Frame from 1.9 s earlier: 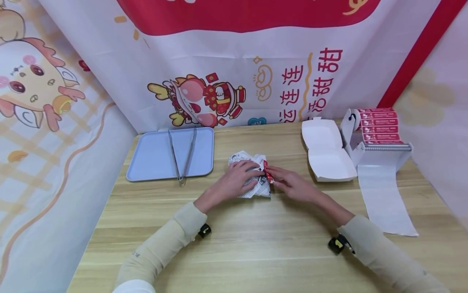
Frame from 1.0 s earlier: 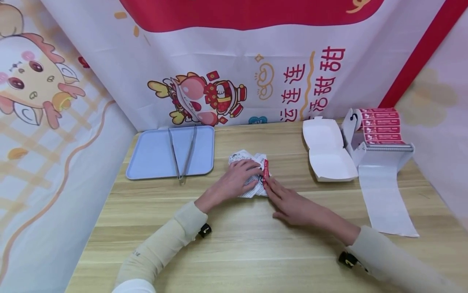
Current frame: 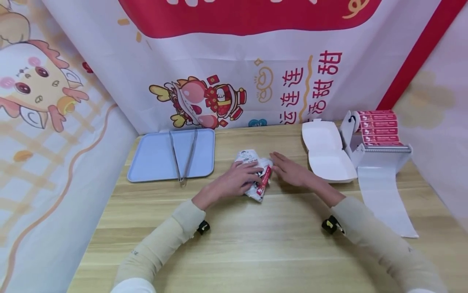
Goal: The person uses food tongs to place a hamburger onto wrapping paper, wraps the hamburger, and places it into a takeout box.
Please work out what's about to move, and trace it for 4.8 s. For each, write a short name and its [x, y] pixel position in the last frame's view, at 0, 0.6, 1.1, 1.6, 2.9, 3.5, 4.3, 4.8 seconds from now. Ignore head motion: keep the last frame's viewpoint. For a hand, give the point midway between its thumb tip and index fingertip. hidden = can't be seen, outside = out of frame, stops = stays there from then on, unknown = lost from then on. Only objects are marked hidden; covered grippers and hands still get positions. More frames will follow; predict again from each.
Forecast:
paper-wrapped hamburger: [255, 175] [256, 171] [257, 171] [257, 172] [257, 172] [249, 171] [257, 169] [243, 170]
white and red clamshell takeout box: [328, 153] [328, 153] [328, 153] [328, 153] [328, 153] [328, 153] [328, 152] [293, 163]
red label sticker: [264, 181] [260, 185] [260, 183] [259, 184] [257, 184] [252, 184] [256, 181] [241, 179]
right hand: [267, 160] [259, 165] [264, 158] [268, 167] [263, 160] [256, 166] [319, 181] [282, 197]

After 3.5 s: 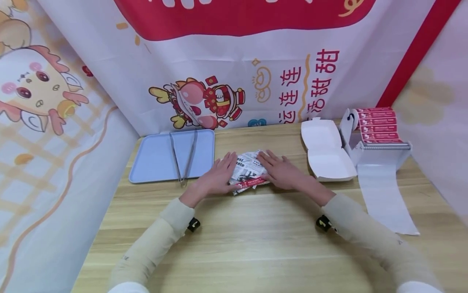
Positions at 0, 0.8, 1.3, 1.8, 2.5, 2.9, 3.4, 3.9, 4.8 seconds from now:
paper-wrapped hamburger: [249, 171] [256, 168] [242, 169] [237, 168] [263, 168] [271, 171] [278, 178] [279, 180] [269, 192]
white and red clamshell takeout box: [327, 151] [327, 151] [291, 162] [278, 167] [276, 167] [271, 162] [269, 156] [271, 160] [271, 160]
red label sticker: [252, 183] [255, 181] [241, 178] [237, 178] [261, 179] [270, 182] [276, 189] [276, 194] [265, 204]
left hand: [236, 170] [253, 173] [236, 170] [233, 170] [259, 171] [268, 173] [273, 179] [273, 184] [263, 190]
right hand: [256, 165] [318, 180] [282, 196] [289, 172] [285, 176] [283, 180] [286, 180] [293, 165] [267, 176]

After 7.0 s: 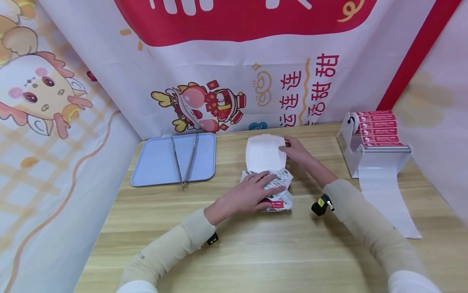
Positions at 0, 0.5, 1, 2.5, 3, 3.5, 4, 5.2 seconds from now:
white and red clamshell takeout box: [266, 163] [266, 161] [265, 167] [260, 175] stops
red label sticker: [274, 204] [274, 195] [271, 191] hidden hidden hidden hidden hidden
left hand: [275, 197] [274, 188] [266, 182] [248, 187] [251, 189] stops
right hand: [275, 142] [273, 145] [270, 163] [253, 182] [251, 181] [250, 183] [248, 185] unknown

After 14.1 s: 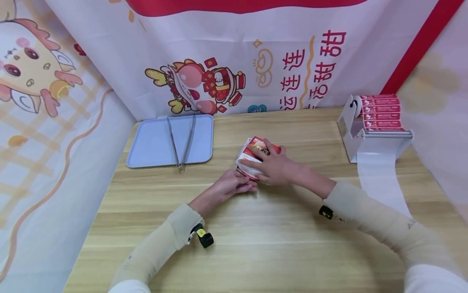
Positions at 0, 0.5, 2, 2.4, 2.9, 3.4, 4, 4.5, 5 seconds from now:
left hand: [248, 180] [251, 179] [253, 178] [254, 176] [254, 173] [254, 166] stops
right hand: [244, 170] [245, 170] [243, 164] [244, 163] [246, 156] [249, 148] stops

